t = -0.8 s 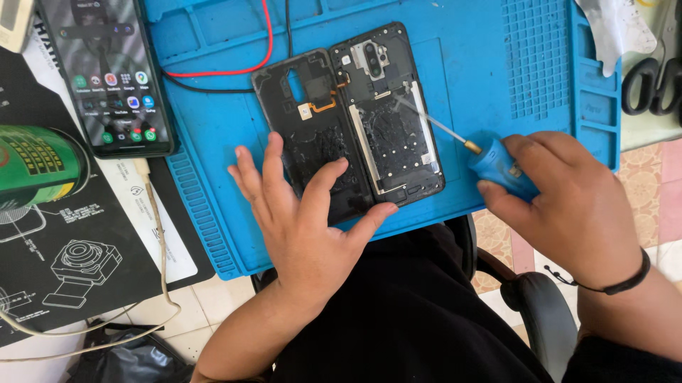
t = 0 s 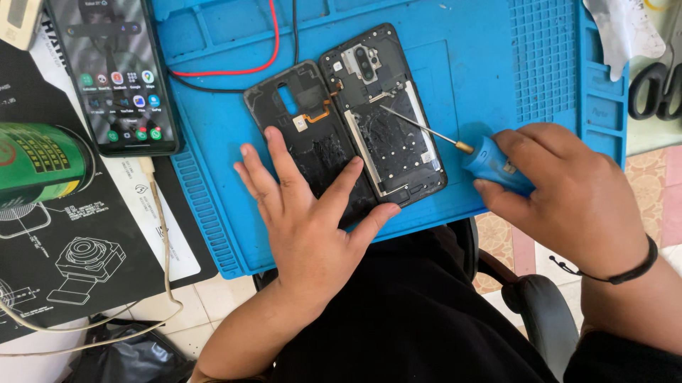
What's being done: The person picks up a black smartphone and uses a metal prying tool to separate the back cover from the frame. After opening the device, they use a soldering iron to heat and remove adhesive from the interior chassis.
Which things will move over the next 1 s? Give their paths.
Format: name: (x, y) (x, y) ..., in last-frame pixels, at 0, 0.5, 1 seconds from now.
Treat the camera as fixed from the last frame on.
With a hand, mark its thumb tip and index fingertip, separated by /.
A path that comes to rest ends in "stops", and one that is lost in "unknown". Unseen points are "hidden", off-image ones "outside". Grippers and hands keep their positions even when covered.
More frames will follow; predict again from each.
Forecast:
blue soldering iron: (494, 167) (542, 147) (522, 122)
left hand: (391, 208)/(356, 165) (366, 267)/(307, 211) unknown
right hand: (484, 183)/(503, 141) (523, 169)/(548, 120) (506, 141)/(522, 90)

